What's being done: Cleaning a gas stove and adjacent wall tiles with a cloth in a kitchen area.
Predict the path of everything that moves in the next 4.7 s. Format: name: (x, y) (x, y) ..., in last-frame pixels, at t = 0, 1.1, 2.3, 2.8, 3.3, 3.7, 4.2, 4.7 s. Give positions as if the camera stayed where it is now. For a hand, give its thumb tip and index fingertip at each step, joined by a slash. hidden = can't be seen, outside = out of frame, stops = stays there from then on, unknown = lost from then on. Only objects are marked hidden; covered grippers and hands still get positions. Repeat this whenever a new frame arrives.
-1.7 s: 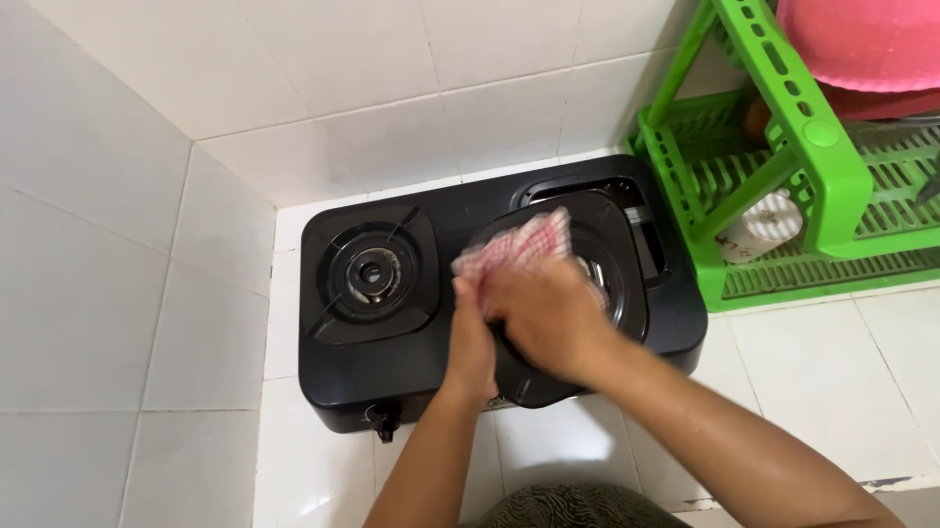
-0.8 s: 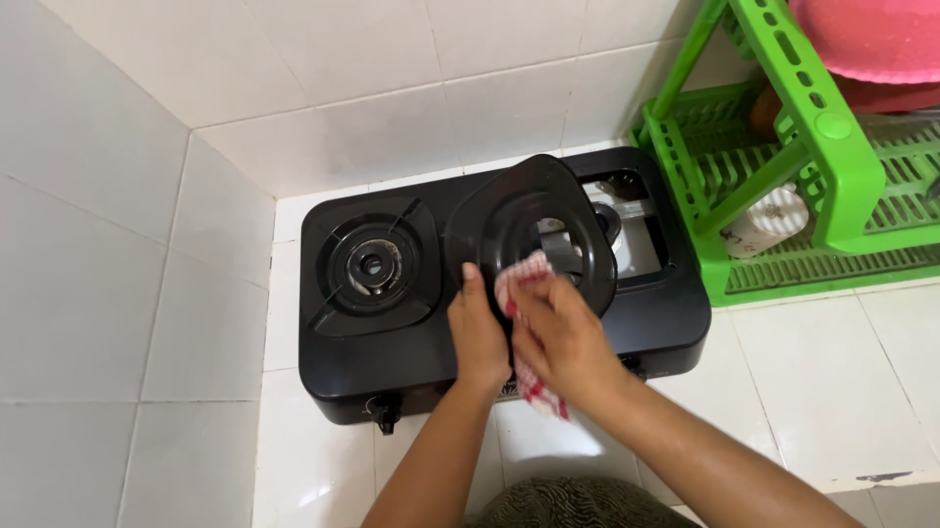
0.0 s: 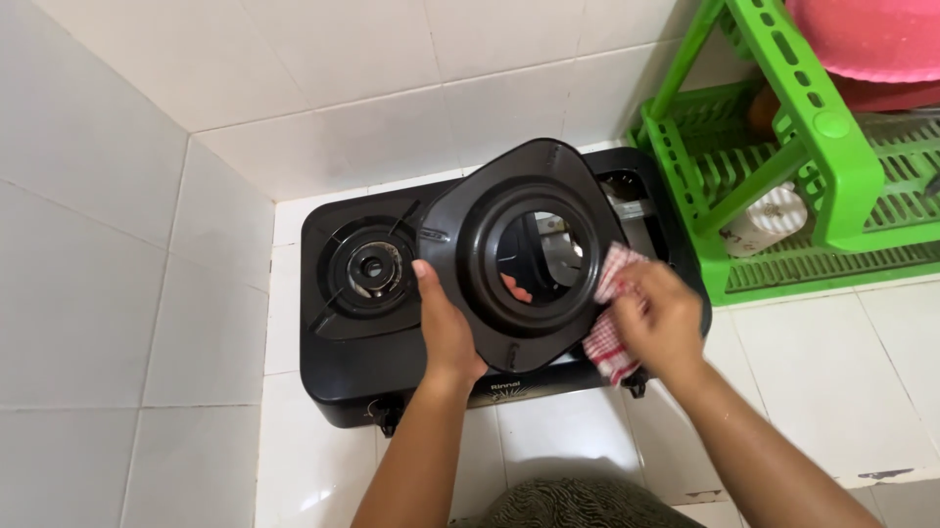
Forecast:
red and white checkered cloth: (614, 311) (636, 300) (558, 296) (565, 341) (588, 264) (666, 270) (597, 263) (594, 219)
black burner pan support: (524, 255) (532, 271) (514, 244) (490, 251) (552, 316) (518, 319) (551, 353) (544, 306)
left hand: (412, 265)/(500, 278) (423, 257)/(495, 272) (488, 306)/(499, 268) (462, 316)/(473, 271) (486, 353)/(515, 326) (452, 350)/(478, 321) (483, 367)/(511, 335) (476, 299)/(508, 301)
right hand: (628, 293)/(622, 278) (665, 318)/(642, 307) (571, 351)/(540, 301) (599, 356)/(574, 343) (623, 290)/(589, 283) (681, 272)/(643, 273) (622, 273)/(602, 278) (625, 253)/(593, 232)

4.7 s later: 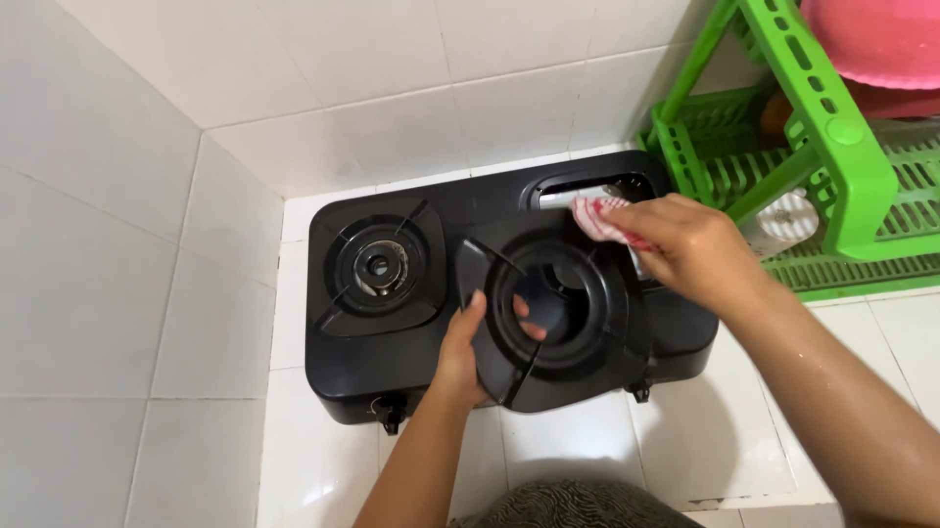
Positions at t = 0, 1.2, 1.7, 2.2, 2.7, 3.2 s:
red and white checkered cloth: (604, 221) (508, 209) (599, 177) (669, 234) (600, 321) (613, 323)
black burner pan support: (552, 308) hidden hidden (382, 344) (397, 390) (392, 394)
right hand: (634, 256)/(602, 235) (483, 236)/(494, 188) (594, 160)/(603, 158) (678, 261)/(685, 217) (544, 351)/(572, 302) (583, 360)/(567, 325)

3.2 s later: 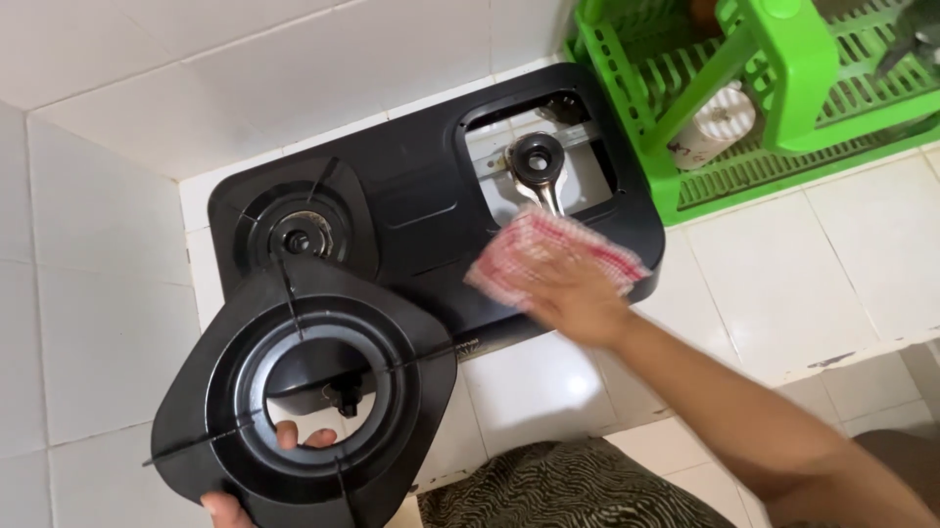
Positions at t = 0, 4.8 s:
red and white checkered cloth: (546, 261) (591, 119)
right hand: (521, 307)/(499, 272) (577, 102)/(575, 57)

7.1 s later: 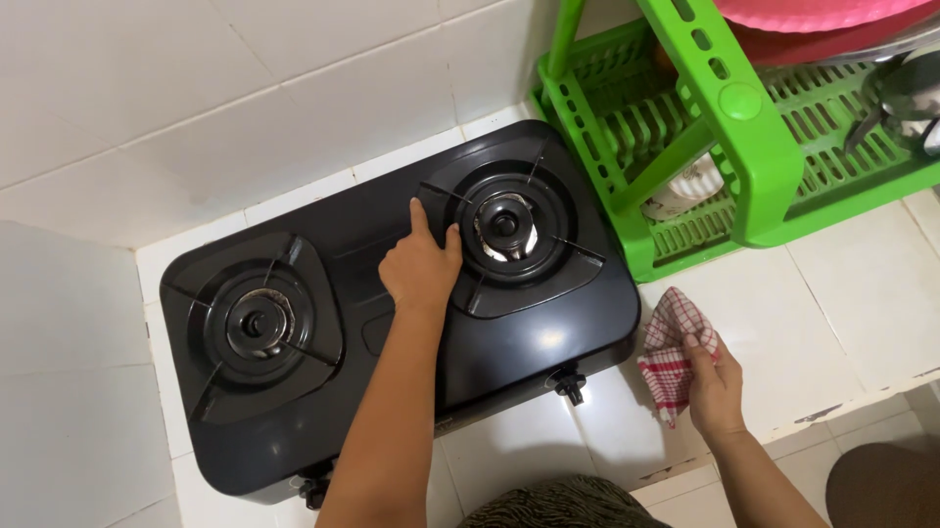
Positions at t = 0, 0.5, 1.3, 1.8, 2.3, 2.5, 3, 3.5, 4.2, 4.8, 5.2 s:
red and white checkered cloth: (674, 353) (676, 352) (353, 263) (355, 294) (406, 363) (241, 426) (253, 432) (204, 433) (536, 331) (504, 345) (314, 411)
black burner pan support: (510, 233) (513, 232) (494, 207) stops
left hand: (456, 230)/(411, 202) (457, 230)/(411, 201) (216, 435)/(165, 437) (203, 436)/(140, 440) (130, 492)/(152, 448) (119, 498)/(153, 445) (139, 507)/(171, 469) (158, 509)/(182, 474) (193, 421)/(183, 405) (205, 422)/(178, 407) (209, 419)/(170, 413)
right hand: (691, 340)/(679, 324) (693, 344)/(684, 320) (315, 277)/(310, 226) (320, 316)/(319, 265) (389, 407)/(378, 358) (236, 473)/(206, 439) (268, 495)/(265, 475) (223, 485)/(191, 463) (510, 375)/(511, 341) (468, 382)/(466, 352) (319, 457)/(281, 445)

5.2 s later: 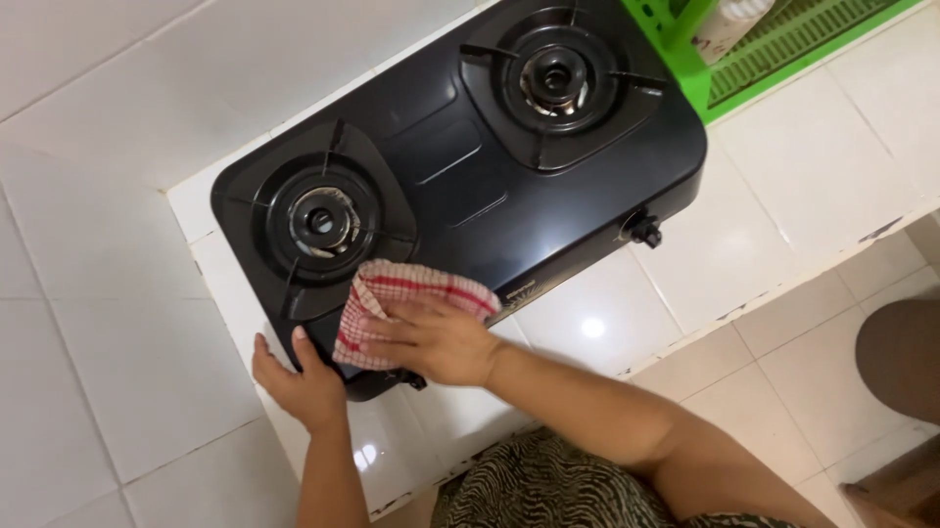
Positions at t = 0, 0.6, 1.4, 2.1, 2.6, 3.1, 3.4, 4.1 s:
red and white checkered cloth: (399, 308) (629, 153) (557, 220) (573, 261) (445, 326) (544, 229) (327, 375) (298, 361)
left hand: (299, 333)/(259, 336) (293, 341)/(258, 354) (280, 350)/(253, 358) (278, 354)/(251, 362) (291, 358)/(264, 363) (276, 358)/(254, 357) (253, 400)/(250, 374) (276, 344)/(271, 331)
right hand: (413, 350)/(377, 341) (626, 199)/(606, 178) (579, 260)/(540, 265) (577, 269)/(540, 278) (491, 340)/(445, 353) (563, 255)/(525, 225) (356, 402)/(306, 389) (393, 275)/(373, 264)

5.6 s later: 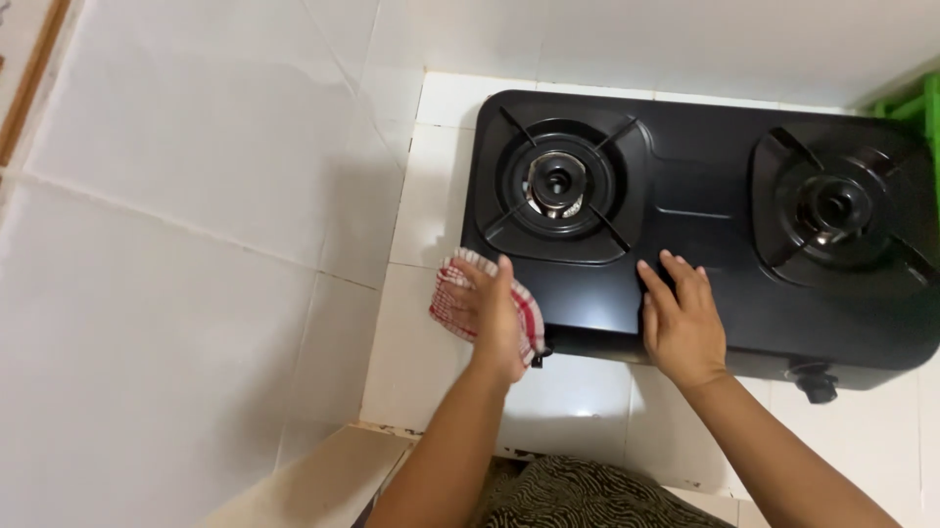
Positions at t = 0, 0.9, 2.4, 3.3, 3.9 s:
red and white checkered cloth: (482, 304) (763, 360) (840, 369) (724, 363) outside
left hand: (501, 260)/(451, 265) (480, 255)/(435, 236) (473, 259)/(438, 241) (479, 249)/(440, 233) (472, 243)/(442, 223)
right hand: (648, 296)/(642, 265) (754, 386)/(770, 341) (820, 399)/(815, 351) (714, 408)/(663, 372) outside

